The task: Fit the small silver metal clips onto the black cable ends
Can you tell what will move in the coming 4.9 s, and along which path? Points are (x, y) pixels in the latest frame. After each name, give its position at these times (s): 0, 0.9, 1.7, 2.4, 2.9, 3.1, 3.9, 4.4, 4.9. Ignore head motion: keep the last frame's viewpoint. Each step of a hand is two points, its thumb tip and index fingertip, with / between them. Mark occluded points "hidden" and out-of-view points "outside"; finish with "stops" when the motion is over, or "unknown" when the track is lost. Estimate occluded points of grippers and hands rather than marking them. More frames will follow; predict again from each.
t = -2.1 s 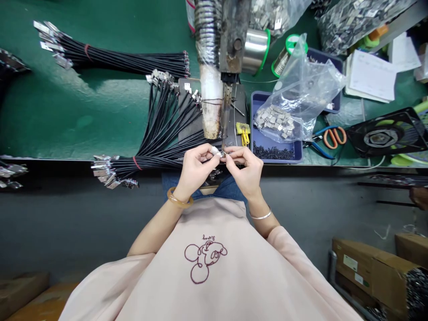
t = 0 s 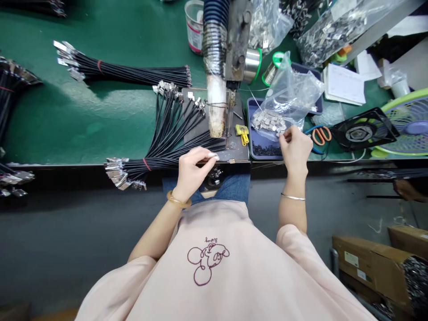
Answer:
black cable: (174, 164) (180, 163) stops
small silver metal clip: (281, 135) (232, 158) (227, 158) (229, 155) (229, 153) stops
thin solder wire: (255, 100) hidden hidden (234, 128) (233, 127) (233, 128) (232, 129) hidden hidden
left hand: (215, 157)/(217, 160) (224, 160)/(222, 159) (228, 163)/(224, 169) (228, 159)/(226, 160) (228, 156)/(226, 158) (228, 160)/(226, 164) (229, 158)/(225, 161) (227, 158)/(225, 160) (226, 151)/(224, 157)
right hand: (280, 135)/(283, 139) (237, 156)/(239, 162) (229, 160)/(227, 161) (235, 160)/(233, 160) (236, 156)/(236, 157) (235, 157)/(236, 159) (234, 161)/(234, 162) (236, 159)/(235, 159) (232, 158)/(230, 162)

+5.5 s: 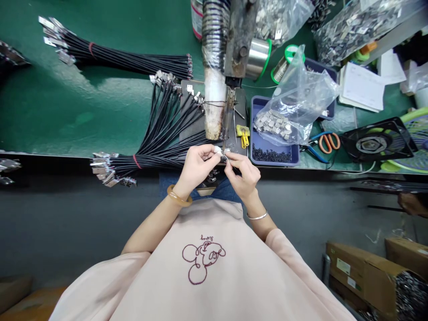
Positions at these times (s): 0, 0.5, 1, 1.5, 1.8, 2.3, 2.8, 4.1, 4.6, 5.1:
small silver metal clip: (224, 155) (224, 155) (225, 155) (224, 153) (226, 155) (225, 157) (223, 153) (224, 161) stops
left hand: (223, 155)/(220, 161) (221, 157)/(220, 162) (221, 158)/(222, 161) (222, 154)/(221, 158) (222, 158)/(222, 161) (224, 158)/(222, 158) (221, 155)/(222, 156) (218, 164)/(214, 175) (218, 171)/(221, 171) (221, 164)/(221, 165)
right hand: (229, 162)/(226, 166) (227, 164)/(226, 169) (228, 159)/(228, 165) (228, 157)/(226, 162) (230, 160)/(230, 168) (227, 160)/(228, 164) (227, 156)/(224, 161) (227, 167)/(226, 163) (276, 145)/(268, 147) (271, 146)/(271, 148)

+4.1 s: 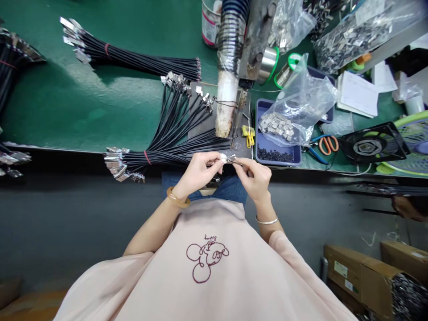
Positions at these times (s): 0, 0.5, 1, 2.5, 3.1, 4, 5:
left hand: (226, 161)/(222, 172) (226, 168)/(228, 168) (228, 162)/(228, 162) (228, 163)/(225, 162) (228, 163)/(225, 162) (230, 162)/(228, 164) (230, 155)/(230, 159)
right hand: (235, 164)/(234, 160) (281, 144)/(273, 146) (275, 146)/(275, 147) (238, 153)/(234, 162) (235, 153)/(234, 164) (245, 157)/(241, 156) (236, 156)/(237, 159)

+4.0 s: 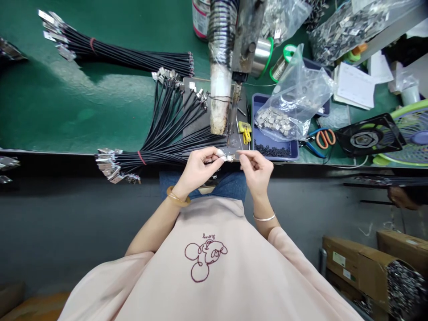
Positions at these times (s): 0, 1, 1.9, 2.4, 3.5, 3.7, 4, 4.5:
small silver metal clip: hidden hidden hidden hidden hidden (263, 130) (264, 139) (229, 153)
thin solder wire: (238, 130) (239, 126) (239, 127) (260, 95) hidden hidden hidden hidden
left hand: (227, 160)/(225, 161) (227, 153)/(227, 156) (227, 157)/(227, 162) (220, 162)/(221, 164) (219, 151)/(222, 151) (220, 153)/(221, 156) (226, 159)/(227, 158) (228, 157)/(228, 159)
right hand: (242, 154)/(237, 153) (233, 153)/(234, 156) (239, 153)/(240, 156) (277, 137)/(278, 141) (266, 136)/(267, 139) (260, 138)/(260, 139) (260, 140)/(265, 147) (232, 156)/(230, 157)

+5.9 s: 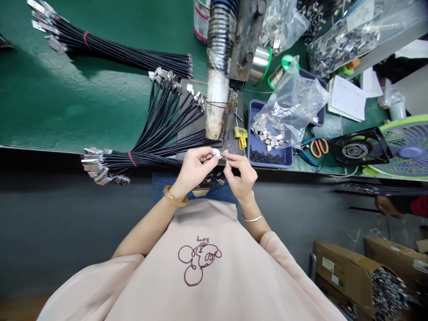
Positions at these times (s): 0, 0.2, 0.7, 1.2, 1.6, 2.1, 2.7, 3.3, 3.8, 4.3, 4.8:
small silver metal clip: (223, 156) (222, 155) (223, 154) (224, 157) (224, 153) (224, 153) (225, 158) (223, 157) (223, 153) (224, 156) (222, 168)
left hand: (221, 158)/(218, 162) (220, 155)/(219, 160) (220, 157)/(218, 161) (220, 158)/(221, 164) (219, 155)/(219, 162) (219, 155)/(219, 161) (221, 160)/(221, 162) (220, 158)/(220, 158) (221, 155)/(221, 155) (221, 158)/(220, 159) (218, 167)/(218, 170)

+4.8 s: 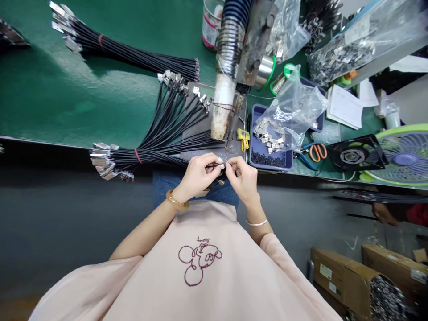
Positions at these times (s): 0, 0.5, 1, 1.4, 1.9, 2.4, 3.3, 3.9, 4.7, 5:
small silver metal clip: (225, 168) (224, 175) (224, 172) (226, 169) (226, 168) (229, 168) (230, 161) (227, 157) (229, 160) (228, 166)
thin solder wire: hidden hidden hidden hidden hidden (240, 135) (246, 143) (237, 134) (239, 134) (275, 145)
left hand: (221, 166)/(221, 170) (222, 170)/(220, 176) (221, 164)/(216, 166) (221, 166)/(218, 167) (222, 165)/(217, 168) (224, 168)/(222, 170) (225, 162)/(224, 165) (223, 157)/(222, 161) (222, 160)/(221, 165) (222, 168)/(223, 172)
right hand: (226, 164)/(225, 168) (266, 154)/(267, 156) (251, 156)/(253, 157) (229, 159)/(225, 165) (229, 160)/(226, 167) (231, 156)/(230, 168) (258, 160)/(260, 151) (231, 156)/(231, 160) (234, 158)/(234, 161) (298, 167)/(300, 163)

